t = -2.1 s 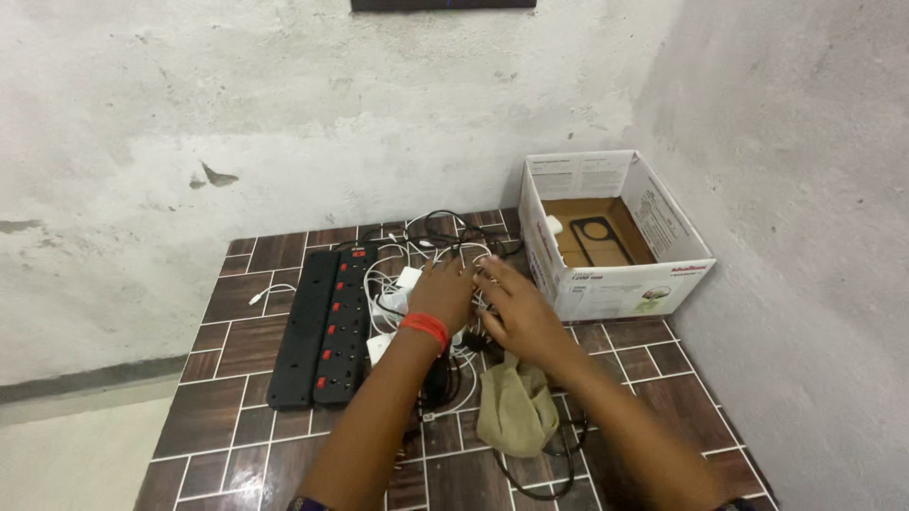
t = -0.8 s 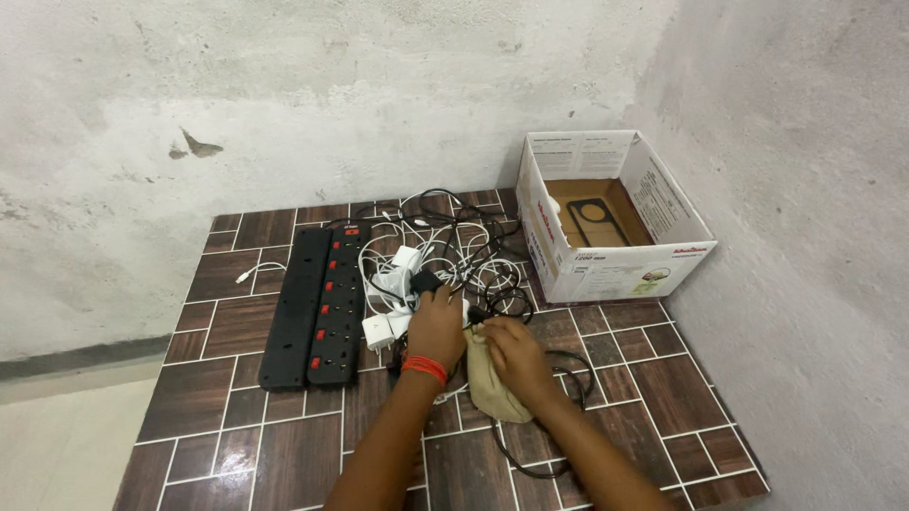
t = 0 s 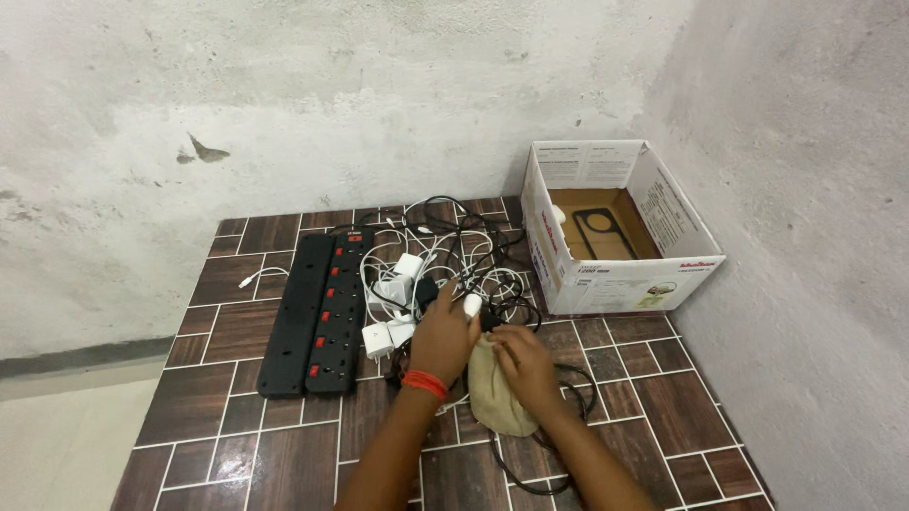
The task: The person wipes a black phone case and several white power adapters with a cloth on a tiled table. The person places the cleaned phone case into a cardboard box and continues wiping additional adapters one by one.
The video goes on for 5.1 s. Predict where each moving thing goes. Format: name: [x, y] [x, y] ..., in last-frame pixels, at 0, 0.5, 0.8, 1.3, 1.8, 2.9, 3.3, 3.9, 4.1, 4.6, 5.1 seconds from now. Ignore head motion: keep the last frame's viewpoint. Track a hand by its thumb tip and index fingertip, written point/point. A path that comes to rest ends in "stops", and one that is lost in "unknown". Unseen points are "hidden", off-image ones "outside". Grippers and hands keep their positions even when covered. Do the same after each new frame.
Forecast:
beige cloth: [496, 392] [510, 375] [518, 379] [513, 386] [494, 394] [504, 385] [503, 384] [497, 399] [505, 381] [506, 402] [509, 402]
white power adapter: [472, 305] [476, 331] [504, 347] [487, 361] [477, 351] [472, 359] [473, 351] [476, 351] [470, 349] [483, 356] [483, 354]
left hand: [476, 318]/[462, 305] [462, 334]/[472, 315] [500, 347]/[501, 321] [466, 338]/[496, 340] [457, 333]/[481, 337] [461, 335]/[487, 350] [454, 332]/[484, 342] [480, 350]/[491, 337] [482, 344]/[492, 334] [494, 367]/[492, 319] [493, 351]/[501, 322]
right hand: [496, 346]/[495, 336] [532, 327]/[532, 319] [531, 338]/[531, 329] [515, 352]/[516, 347] [496, 369]/[493, 357] [483, 376]/[473, 351] [478, 376]/[470, 346] [491, 367]/[489, 340] [482, 373]/[484, 347] [489, 381]/[492, 341] [499, 358]/[499, 344]

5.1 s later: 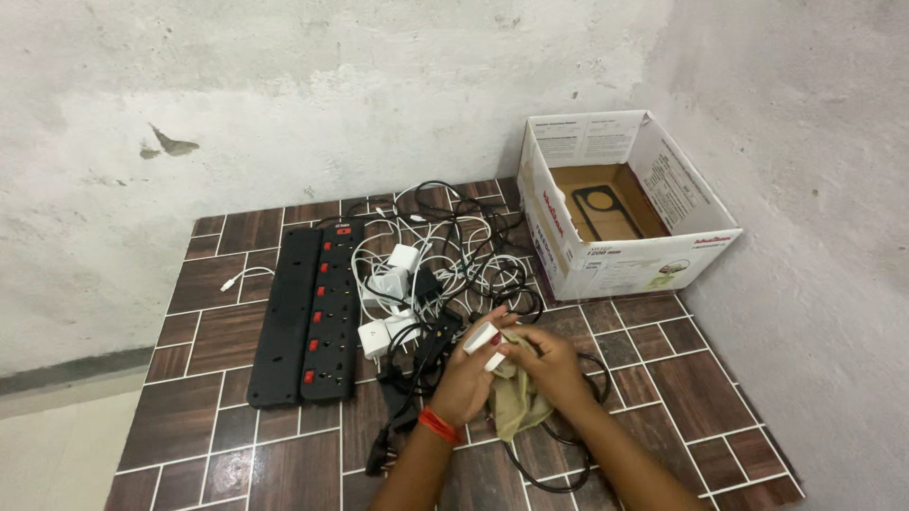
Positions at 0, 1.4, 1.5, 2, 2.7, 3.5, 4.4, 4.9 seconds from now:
white power adapter: [486, 345] [477, 335] [471, 335] [485, 333] [503, 343] [500, 339] [498, 342] [508, 347]
left hand: [497, 342]/[503, 311] [454, 317]/[491, 309] [449, 318]/[489, 309] [470, 323]/[490, 309] [484, 332]/[502, 335] [485, 332]/[499, 328] [484, 332]/[502, 325] [496, 339]/[506, 328]
right hand: [504, 348]/[501, 333] [498, 352]/[490, 327] [492, 362]/[483, 337] [510, 353]/[506, 338] [525, 351]/[515, 330] [510, 361]/[521, 327] [519, 362]/[504, 337] [531, 349]/[531, 346]

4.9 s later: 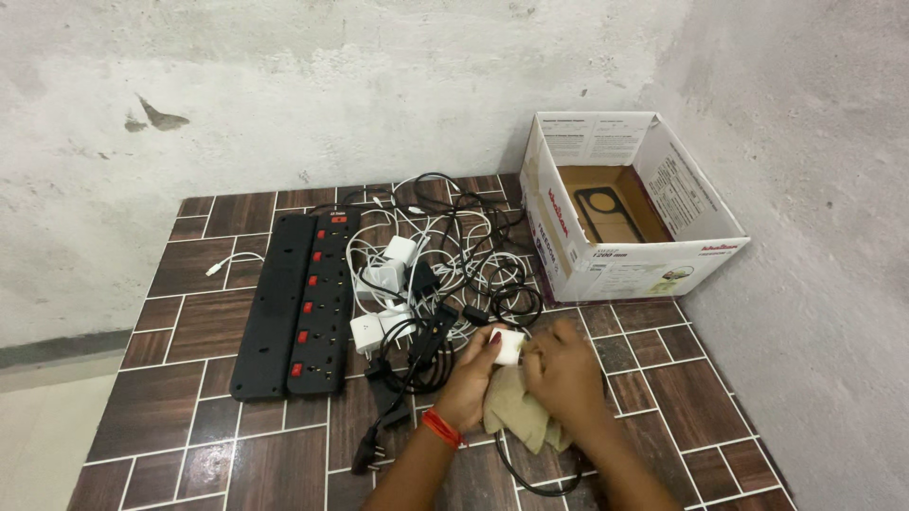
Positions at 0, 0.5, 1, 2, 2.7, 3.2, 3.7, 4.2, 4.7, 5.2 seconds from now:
white power adapter: [507, 348] [500, 346] [496, 350] [505, 342] [498, 345] [495, 340] [498, 348] [497, 354] [497, 367] [503, 362]
right hand: [533, 351]/[533, 348] [522, 356]/[512, 329] [522, 358]/[511, 339] [543, 329]/[534, 326] [527, 343]/[525, 345] [524, 346]/[518, 333] [528, 360]/[517, 338] [521, 366]/[517, 346] [522, 351]/[510, 335] [526, 352]/[520, 335]

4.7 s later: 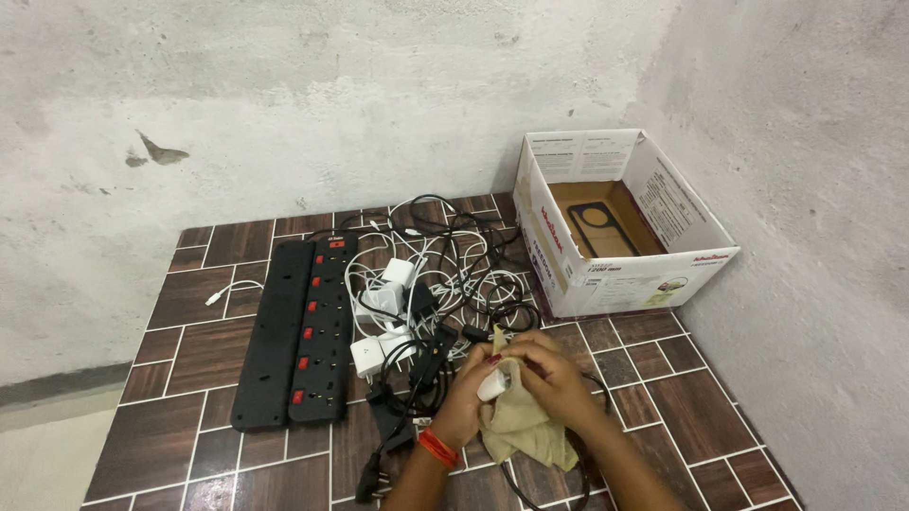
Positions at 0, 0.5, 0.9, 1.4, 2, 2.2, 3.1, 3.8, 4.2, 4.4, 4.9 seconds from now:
beige cloth: [521, 417] [524, 417] [521, 402] [512, 411] [520, 411] [516, 398] [512, 417] [514, 418] [527, 427] [542, 424] [542, 424]
white power adapter: [493, 383] [499, 378] [489, 360] [494, 346] [477, 362] [472, 367] [472, 359] [473, 369] [494, 369] [495, 360] [579, 270]
left hand: [495, 356]/[506, 354] [504, 366]/[513, 357] [499, 360]/[497, 341] [478, 347]/[496, 331] [472, 344]/[482, 337] [470, 345]/[493, 341] [454, 340]/[486, 344] [459, 344]/[488, 339] [467, 344]/[489, 349] [474, 355]/[496, 357] [555, 280]/[551, 243]
right hand: [517, 366]/[505, 351] [521, 367]/[515, 350] [529, 347]/[528, 323] [504, 369]/[507, 338] [528, 366]/[512, 349] [488, 395]/[485, 350] [500, 381]/[485, 359] [492, 383]/[481, 349] [499, 391]/[492, 348] [510, 374]/[507, 340] [587, 293]/[607, 247]

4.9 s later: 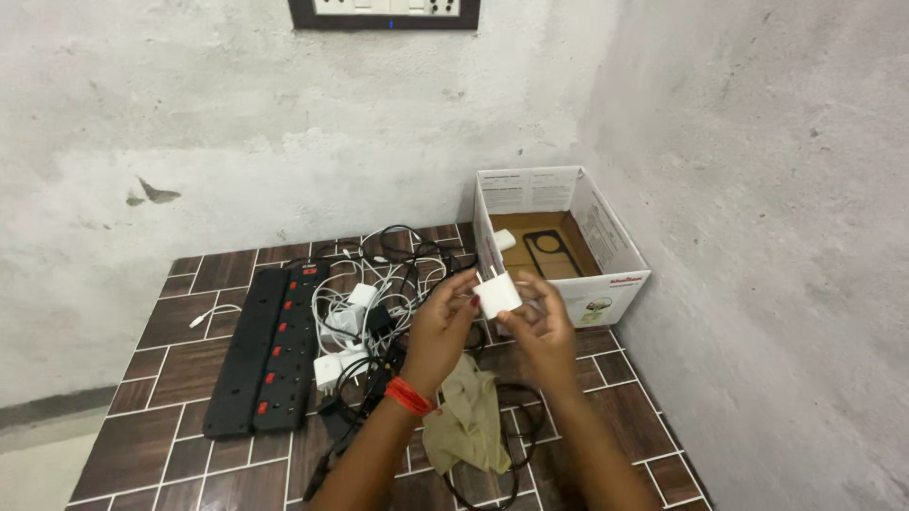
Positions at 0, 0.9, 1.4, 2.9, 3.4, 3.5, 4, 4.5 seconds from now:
beige cloth: [464, 420] hidden hidden [416, 403] [423, 391] [423, 392] [431, 403] [435, 398]
white power adapter: [328, 370] hidden hidden [349, 359] [350, 360] [348, 363] [365, 350] [433, 376]
left hand: [475, 304]/[474, 273] [514, 259]/[514, 256] [514, 258]/[511, 259] [339, 362]/[341, 340] [348, 372]/[333, 333] [347, 371]/[331, 330] [368, 365]/[341, 329] [415, 373]/[427, 354]
right hand: [503, 315]/[522, 275] [530, 271]/[522, 255] [527, 265]/[521, 260] [388, 375]/[386, 359] [386, 396]/[375, 380] [387, 393]/[375, 378] [418, 362]/[415, 351] [444, 358]/[439, 344]

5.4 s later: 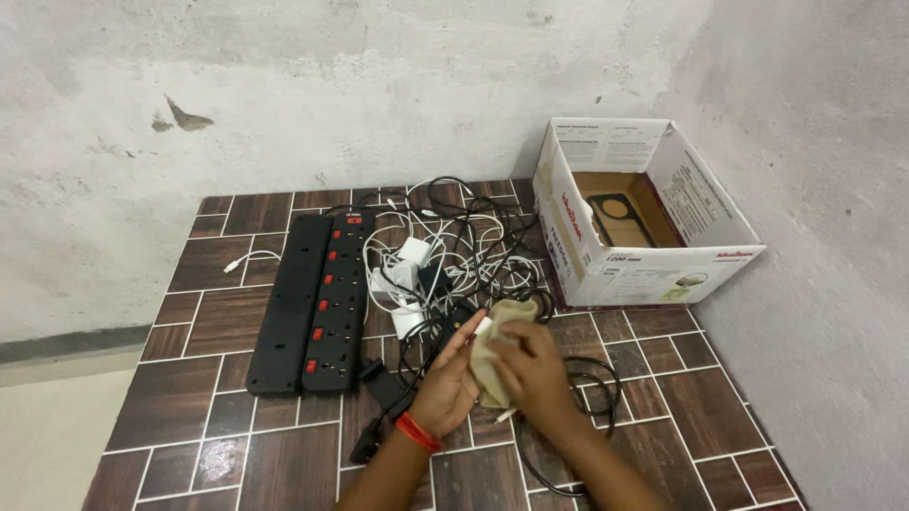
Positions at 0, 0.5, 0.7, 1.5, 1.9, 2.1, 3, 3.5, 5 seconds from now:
beige cloth: [498, 352] [495, 347] [498, 348] [515, 368] [529, 374] [524, 369] [518, 381] [524, 387] [507, 371]
white power adapter: [483, 329] [486, 336] [487, 339] [491, 349] [491, 350] [491, 347] [490, 362] [493, 373] [480, 350]
left hand: [473, 342]/[483, 314] [475, 347]/[486, 327] [470, 342]/[488, 329] [478, 346]/[486, 326] [496, 357]/[493, 332] [483, 342]/[497, 327] [480, 348]/[500, 345] [487, 355]/[489, 357] [467, 339]/[486, 340]
right hand: [497, 356]/[495, 339] [496, 352]/[489, 328] [490, 357]/[488, 325] [504, 367]/[495, 332] [529, 337]/[522, 325] [522, 338]/[519, 322] [505, 356]/[506, 347] [505, 363]/[505, 349] [503, 355]/[505, 344]

